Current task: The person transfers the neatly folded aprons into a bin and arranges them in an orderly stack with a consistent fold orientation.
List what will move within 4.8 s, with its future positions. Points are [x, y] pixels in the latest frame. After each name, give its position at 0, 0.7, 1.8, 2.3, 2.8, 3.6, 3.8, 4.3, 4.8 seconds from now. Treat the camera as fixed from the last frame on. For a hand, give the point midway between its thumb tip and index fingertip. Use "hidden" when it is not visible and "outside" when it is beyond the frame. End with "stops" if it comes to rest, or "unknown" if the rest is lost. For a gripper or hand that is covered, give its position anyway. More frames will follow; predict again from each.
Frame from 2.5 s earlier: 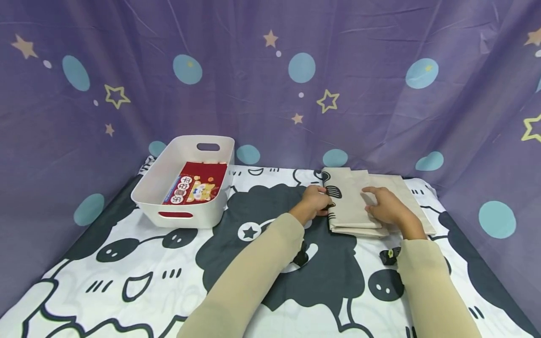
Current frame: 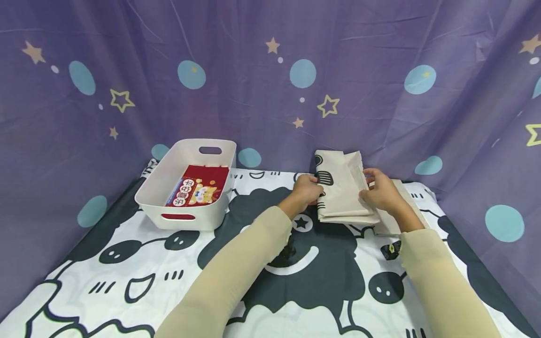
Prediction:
folded beige apron with black utensil print: [342, 187] [329, 188] [306, 189] [297, 187] [292, 179] [274, 159] [268, 158] [250, 155] [231, 153]
left hand: [314, 185] [300, 188] [278, 189] [269, 188] [262, 179] [244, 158] [238, 156] [221, 154] [200, 153]
right hand: [356, 182] [343, 183] [322, 183] [313, 180] [307, 172] [290, 153] [284, 151] [267, 147] [249, 147]

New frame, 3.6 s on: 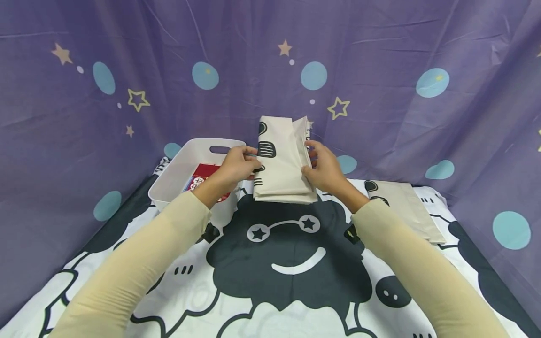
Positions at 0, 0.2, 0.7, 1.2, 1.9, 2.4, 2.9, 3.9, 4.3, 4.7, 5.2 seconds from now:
folded beige apron with black utensil print: [283, 160] [277, 157] [259, 155] [239, 152] [220, 154] [208, 153] [204, 159] [212, 180] stops
left hand: [254, 158] [248, 156] [231, 153] [212, 152] [195, 152] [184, 151] [180, 155] [176, 160] [181, 160] [190, 161] [209, 158]
right hand: [299, 154] [293, 152] [277, 147] [259, 147] [243, 149] [232, 151] [226, 156] [232, 163] [239, 162] [254, 159] [269, 156]

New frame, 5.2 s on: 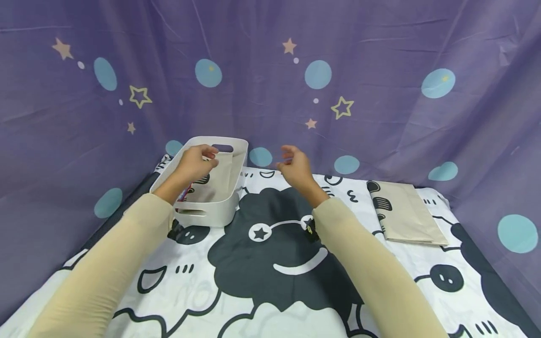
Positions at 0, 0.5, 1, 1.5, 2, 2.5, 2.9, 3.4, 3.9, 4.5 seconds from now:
left hand: [212, 156] [233, 158] [252, 160] [267, 166] [293, 181] [315, 192] [332, 199] [347, 205] [362, 211] [377, 226]
right hand: [272, 155] [288, 157] [309, 159] [342, 167] [373, 178] [396, 189] [407, 202] [407, 212] stops

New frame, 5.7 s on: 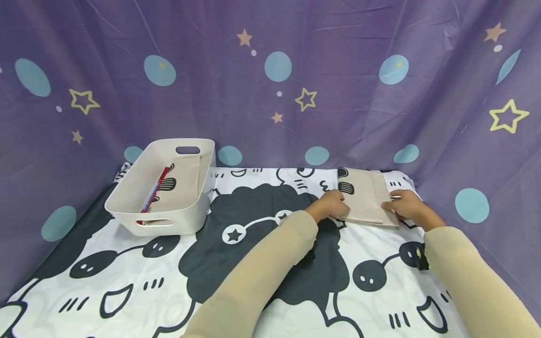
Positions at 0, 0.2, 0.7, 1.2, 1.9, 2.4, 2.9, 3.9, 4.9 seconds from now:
folded beige apron with black utensil print: [367, 196] [367, 196] [367, 195] [368, 189] [350, 173] [330, 167] [310, 166] [274, 164] [228, 158]
right hand: [380, 201] [382, 203] [382, 200] [381, 192] [365, 176] [347, 170] [331, 167] [298, 164] [254, 157]

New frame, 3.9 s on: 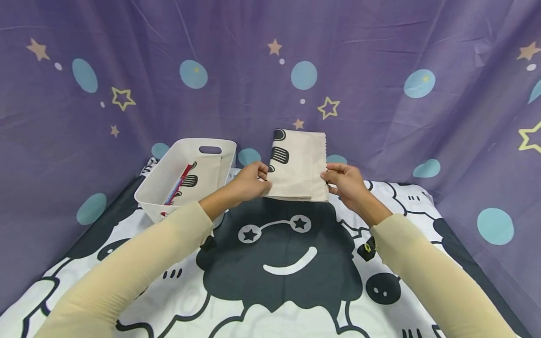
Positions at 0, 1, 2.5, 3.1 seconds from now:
folded beige apron with black utensil print: [298, 165] [256, 157] [201, 162] [198, 165]
left hand: [265, 178] [219, 173] [165, 172] [162, 175]
right hand: [317, 169] [275, 160] [219, 164] [215, 167]

